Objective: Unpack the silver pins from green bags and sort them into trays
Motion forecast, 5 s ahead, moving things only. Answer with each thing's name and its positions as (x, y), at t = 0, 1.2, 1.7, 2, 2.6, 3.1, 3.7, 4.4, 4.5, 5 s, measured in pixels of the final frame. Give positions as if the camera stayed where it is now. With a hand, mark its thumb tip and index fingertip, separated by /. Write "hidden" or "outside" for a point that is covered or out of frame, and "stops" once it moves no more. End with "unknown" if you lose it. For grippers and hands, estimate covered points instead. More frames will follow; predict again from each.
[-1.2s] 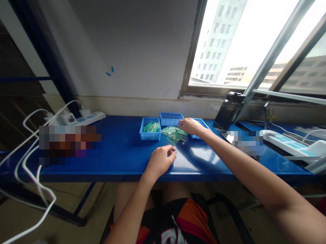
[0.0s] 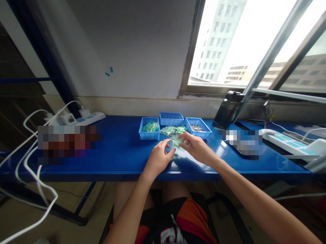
small green plastic bag: (176, 142) (178, 152) (178, 151) stops
left hand: (174, 149)/(172, 140) (176, 149)/(177, 149) (180, 154)/(176, 148) (179, 153)/(176, 149) (180, 153)/(176, 149) (180, 151)/(175, 148) (179, 152)/(179, 150) (178, 153)/(180, 154) (178, 153)/(181, 154) (174, 150)/(176, 152)
right hand: (180, 145)/(178, 140) (180, 153)/(186, 161) (181, 153)/(189, 161) (181, 152)/(188, 160) (181, 152)/(188, 161) (183, 150)/(187, 159) (182, 151)/(182, 151) (184, 150)/(182, 154) (185, 149)/(183, 154) (183, 153)/(181, 152)

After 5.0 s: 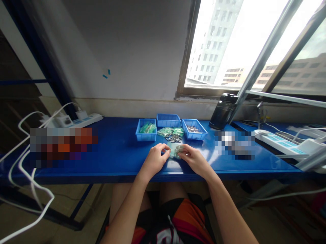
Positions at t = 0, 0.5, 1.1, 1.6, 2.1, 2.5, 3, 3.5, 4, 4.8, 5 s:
left hand: (170, 151)/(172, 152) (170, 153)/(172, 152) (174, 154)/(177, 141) (173, 149)/(173, 156) (168, 148)/(169, 144) (163, 148)/(171, 146) (166, 151)/(170, 149) (171, 150)/(172, 156) (173, 154)/(177, 149) (169, 152)/(172, 146) (165, 152)/(171, 143)
right hand: (178, 154)/(177, 152) (180, 152)/(182, 146) (176, 153)/(174, 151) (180, 151)/(177, 150) (180, 149)/(180, 145) (181, 151)/(175, 149) (178, 151)/(176, 153) (179, 150)/(181, 148) (178, 152)/(175, 152) stops

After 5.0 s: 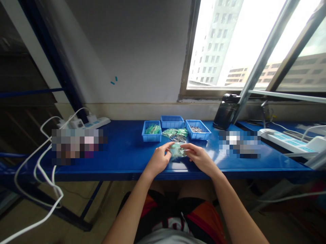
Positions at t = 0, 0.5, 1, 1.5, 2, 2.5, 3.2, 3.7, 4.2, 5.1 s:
small green plastic bag: (177, 150) (179, 149) (181, 148) (181, 151) (178, 149) (180, 143) (164, 129) (155, 122) hidden hidden
left hand: (170, 151)/(176, 142) (176, 150)/(178, 154) (180, 155)/(183, 150) (177, 153)/(178, 150) (172, 151)/(177, 146) (172, 147)/(172, 144) (174, 148)/(175, 150) stops
right hand: (186, 151)/(180, 149) (183, 149)/(184, 147) (182, 151)/(180, 150) (184, 149)/(188, 145) (185, 151)/(181, 148) (184, 143)/(188, 152) (175, 121)/(174, 123) (161, 119)/(158, 119) (168, 126)/(163, 126) (180, 141)/(179, 141)

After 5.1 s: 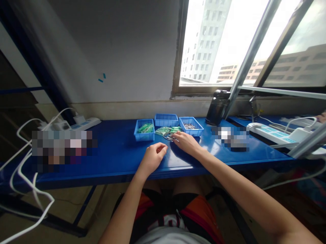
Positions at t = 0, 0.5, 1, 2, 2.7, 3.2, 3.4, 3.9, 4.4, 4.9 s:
right hand: (174, 139)/(172, 138) (172, 140)/(172, 142) (168, 150)/(166, 152) (171, 148)/(170, 148) (171, 148)/(171, 150) (170, 149)/(170, 153) (170, 150)/(170, 154) (171, 147)/(170, 152) stops

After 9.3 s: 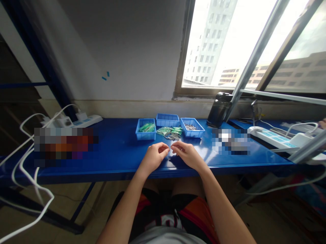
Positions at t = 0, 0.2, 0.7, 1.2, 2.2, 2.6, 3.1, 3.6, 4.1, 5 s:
right hand: (173, 148)/(170, 150) (172, 148)/(170, 151) (173, 147)/(172, 150) (171, 150)/(170, 153) (172, 149)/(171, 151) (173, 147)/(171, 148) (172, 148)/(171, 150) (170, 154)/(169, 155) (171, 149)/(172, 150) (172, 148)/(172, 151)

